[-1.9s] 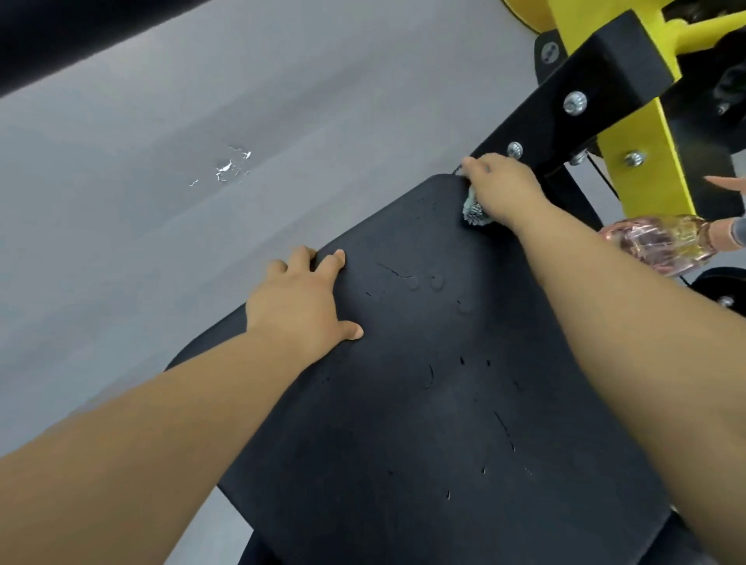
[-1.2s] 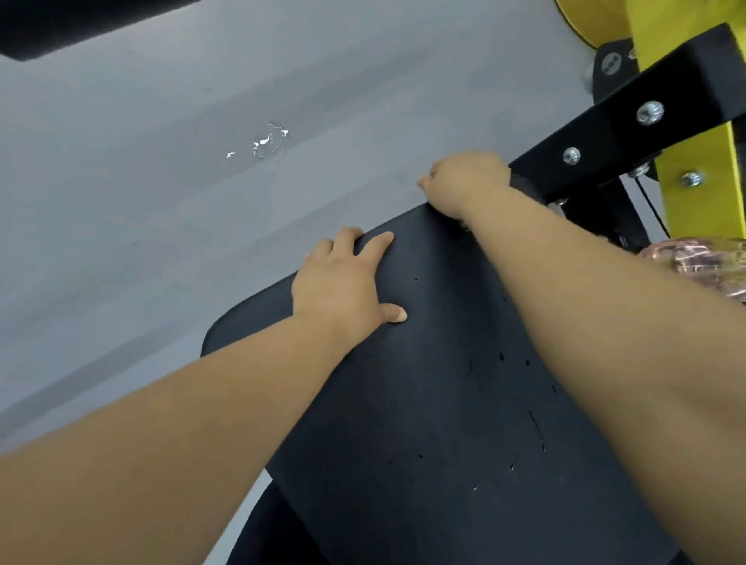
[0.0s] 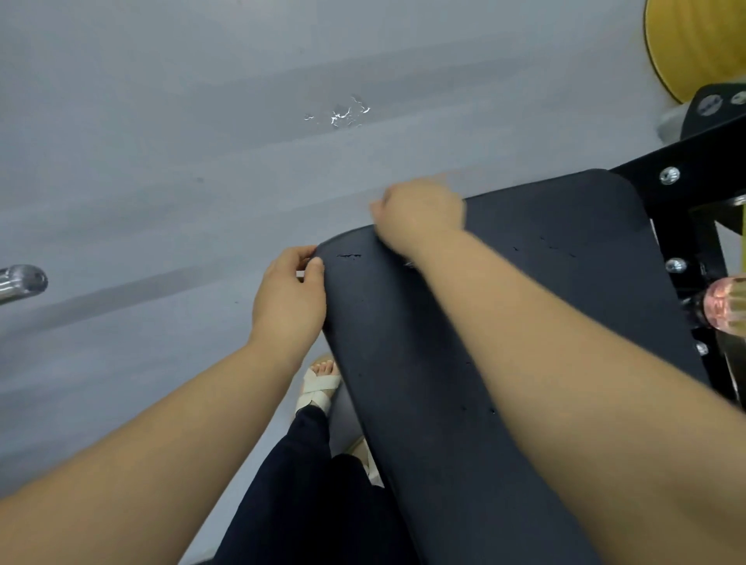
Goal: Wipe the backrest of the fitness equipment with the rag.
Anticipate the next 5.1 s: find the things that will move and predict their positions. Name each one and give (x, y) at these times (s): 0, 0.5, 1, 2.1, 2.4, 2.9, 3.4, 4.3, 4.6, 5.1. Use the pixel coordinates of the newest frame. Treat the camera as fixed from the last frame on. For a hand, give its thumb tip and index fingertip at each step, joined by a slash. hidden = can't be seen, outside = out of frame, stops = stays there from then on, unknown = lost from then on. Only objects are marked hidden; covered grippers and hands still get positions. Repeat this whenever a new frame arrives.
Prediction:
teal cleaning rag: (409, 262) (450, 251) (446, 250) (338, 328) (337, 286) (376, 383) (428, 499) (447, 550) (441, 536) outside
left hand: (310, 256)/(321, 248) (303, 274)/(320, 270) (301, 218)/(309, 217) (303, 322)/(316, 311) (299, 267)/(304, 258) (343, 377)/(340, 347) (393, 490)/(383, 455) (423, 553)/(392, 505) (407, 544)/(401, 500) outside/(409, 540)
right hand: (388, 194)/(393, 201) (417, 184)/(431, 195) (413, 191)/(422, 195) (399, 293)/(402, 256) (403, 305)/(402, 270) (471, 469)/(467, 416) (469, 468)/(469, 416) (469, 459)/(466, 415) outside/(503, 526) outside

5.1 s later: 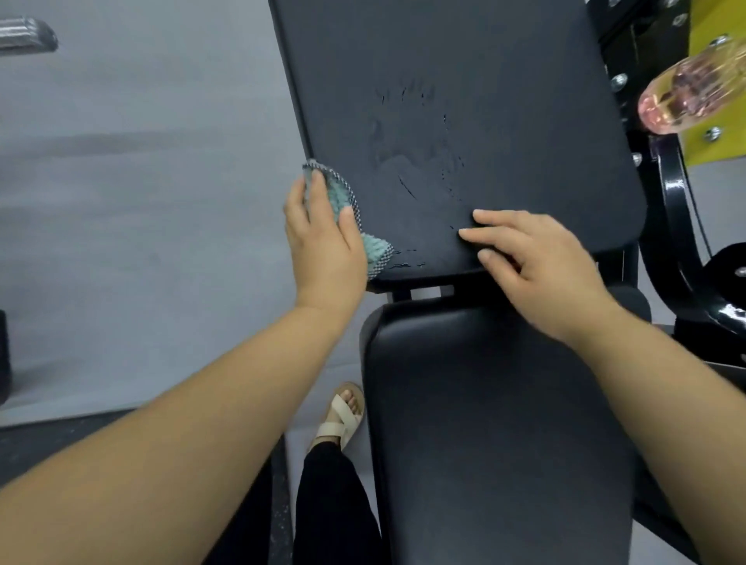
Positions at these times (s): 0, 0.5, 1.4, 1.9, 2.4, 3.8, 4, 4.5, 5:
teal cleaning rag: (354, 226) (420, 230) (512, 267) (578, 263) (566, 266) (643, 197) (616, 226) (654, 148) (527, 175)
left hand: (342, 205)/(315, 173) (419, 265)/(448, 249) (482, 271)/(508, 269) (562, 254)/(600, 241) (544, 264)/(579, 238) (491, 235)/(501, 180) (493, 235)/(500, 179) (496, 221)/(501, 174) (357, 179)/(345, 143)
right hand: (479, 246)/(463, 223) (497, 199)/(495, 185) (575, 204)/(560, 179) (593, 194)/(565, 171) (597, 194)/(565, 175) (630, 200)/(661, 199) (578, 226)/(636, 213) (690, 127)/(682, 121) (494, 181)/(542, 143)

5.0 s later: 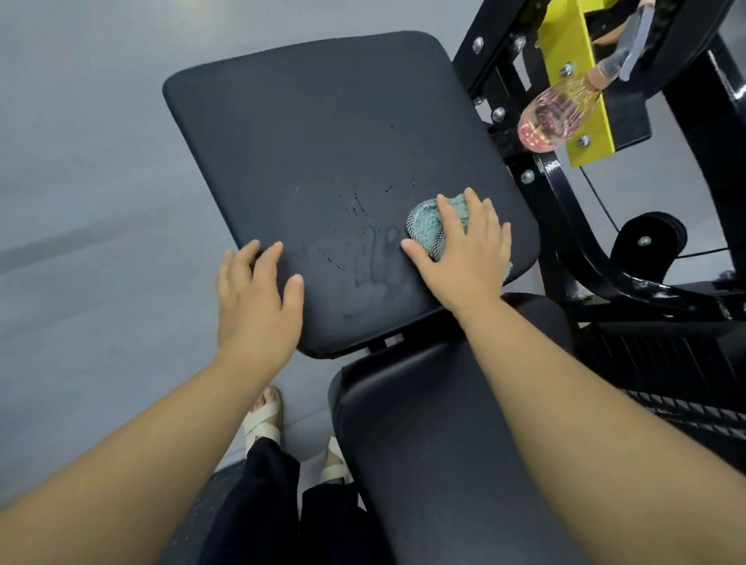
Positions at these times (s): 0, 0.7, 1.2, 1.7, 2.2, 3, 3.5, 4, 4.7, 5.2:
teal cleaning rag: (436, 225) (412, 224) (283, 268) (263, 207) (340, 188) (392, 118) (262, 142) (239, 129) (376, 61) (234, 90)
left hand: (289, 272)/(272, 239) (273, 267)/(258, 245) (233, 225)/(240, 224) (262, 199)/(254, 192) (332, 182)/(324, 174) (219, 168)/(213, 167) (172, 142)/(190, 152) (224, 91)/(232, 89) (252, 63)/(249, 72) (198, 43)/(203, 61)
right hand: (410, 236)/(442, 195) (423, 238)/(410, 226) (306, 277)/(288, 270) (281, 253)/(260, 222) (339, 221)/(320, 204) (400, 133)/(386, 123) (284, 154)/(272, 151) (239, 158)/(226, 147) (388, 71)/(378, 67) (262, 113)/(240, 97)

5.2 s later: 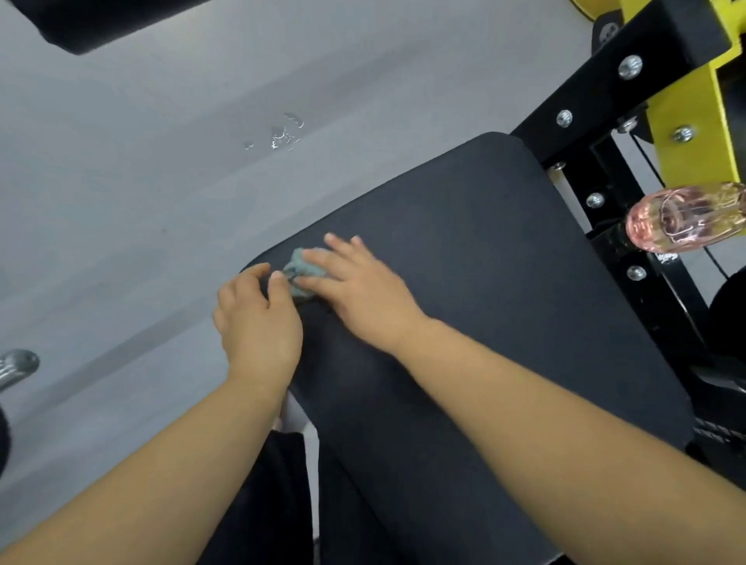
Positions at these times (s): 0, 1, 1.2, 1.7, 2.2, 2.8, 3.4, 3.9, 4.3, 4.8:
teal cleaning rag: (303, 273) (346, 368) (531, 311) (620, 316) (602, 291) (499, 164) (301, 224) (343, 198) (408, 155) (457, 159)
left hand: (269, 269)/(269, 263) (313, 343)/(324, 317) (364, 359)/(374, 335) (472, 329)/(472, 309) (449, 283)/(447, 265) (343, 207)/(347, 196) (264, 217)/(275, 224) (314, 191)/(320, 201) (375, 167)/(386, 182) (438, 140)/(443, 149)
right hand: (338, 292)/(310, 277) (342, 389)/(327, 368) (528, 342)/(528, 315) (614, 350)/(614, 321) (602, 327)/(606, 294) (508, 186)/(504, 164) (306, 203)/(320, 218) (343, 216)/(338, 217) (416, 167)/(409, 165) (462, 188)/(448, 166)

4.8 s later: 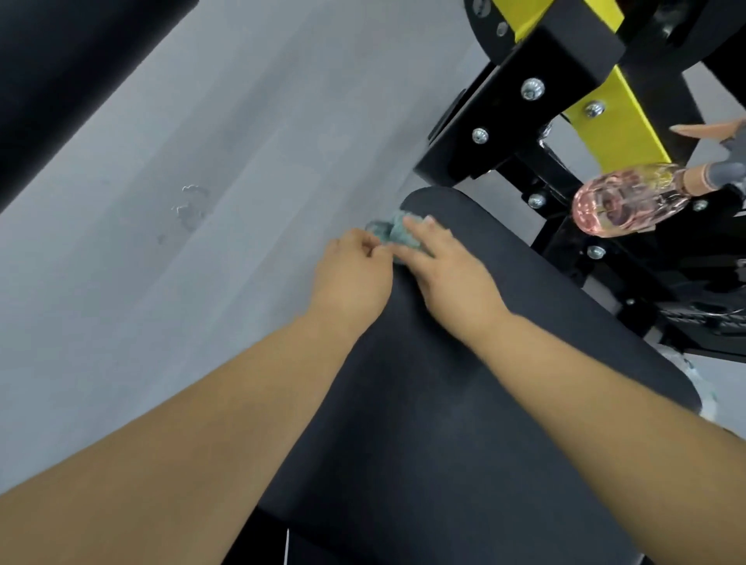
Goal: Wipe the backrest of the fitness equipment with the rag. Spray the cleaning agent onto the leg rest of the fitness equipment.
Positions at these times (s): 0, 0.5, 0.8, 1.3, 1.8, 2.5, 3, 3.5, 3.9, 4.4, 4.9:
teal cleaning rag: (396, 233) (524, 269) (527, 271) (515, 272) (346, 276) outside outside outside outside outside outside
pink spray bottle: (629, 199) (629, 199) (629, 199) (604, 211) (493, 228) outside outside (130, 165) outside (60, 207) (121, 140)
black cylindrical leg rest roller: (64, 68) (64, 68) (64, 68) (64, 68) (64, 68) outside outside outside outside outside outside
left hand: (375, 244)/(381, 242) (538, 221)/(511, 211) (538, 226)/(531, 214) (527, 225)/(522, 217) (359, 222)/(328, 181) outside outside outside outside outside outside
right hand: (414, 262)/(390, 243) (526, 255)/(536, 230) (649, 217)/(699, 209) (635, 184)/(662, 186) (451, 184)/(470, 146) outside outside outside outside outside outside

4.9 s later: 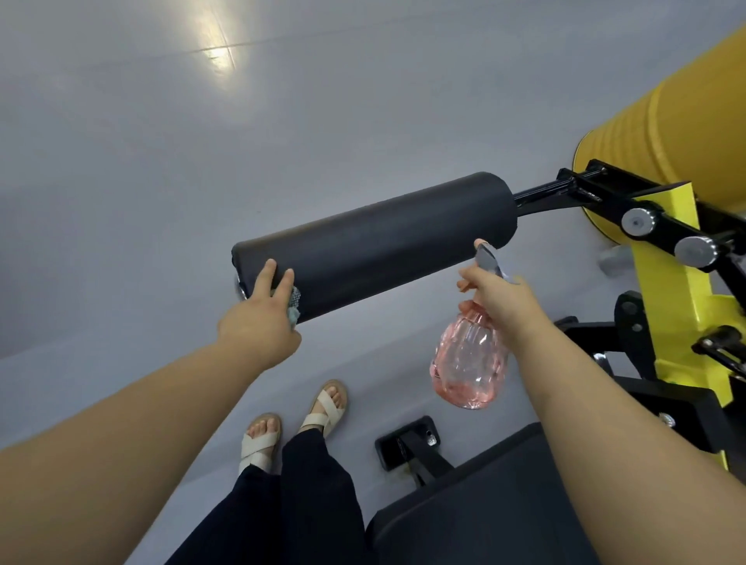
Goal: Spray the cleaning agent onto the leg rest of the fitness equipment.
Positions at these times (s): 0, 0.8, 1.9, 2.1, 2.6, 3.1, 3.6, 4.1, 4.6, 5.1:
teal cleaning rag: (294, 305) (284, 299) (276, 326) (279, 314) (272, 319) (296, 294) (302, 315) (432, 431) (638, 544) (596, 528)
pink spray bottle: (471, 354) (456, 335) (452, 333) (462, 343) (366, 381) (482, 332) (391, 369) (478, 440) outside (698, 547)
left hand: (291, 324)/(285, 264) (283, 311)/(274, 274) (277, 342)/(270, 283) (279, 328)/(266, 276) (272, 333)/(261, 275) (297, 312)/(285, 254) (307, 324)/(307, 282) (465, 488)/(467, 377) outside/(672, 514) (638, 507)/(624, 486)
right hand: (463, 272)/(462, 275) (451, 260)/(453, 254) (449, 261)/(445, 258) (456, 270)/(454, 271) (340, 300)/(334, 289) (484, 266)/(483, 267) (384, 284)/(381, 286) (559, 398)/(520, 382) outside (703, 536)/(722, 555)

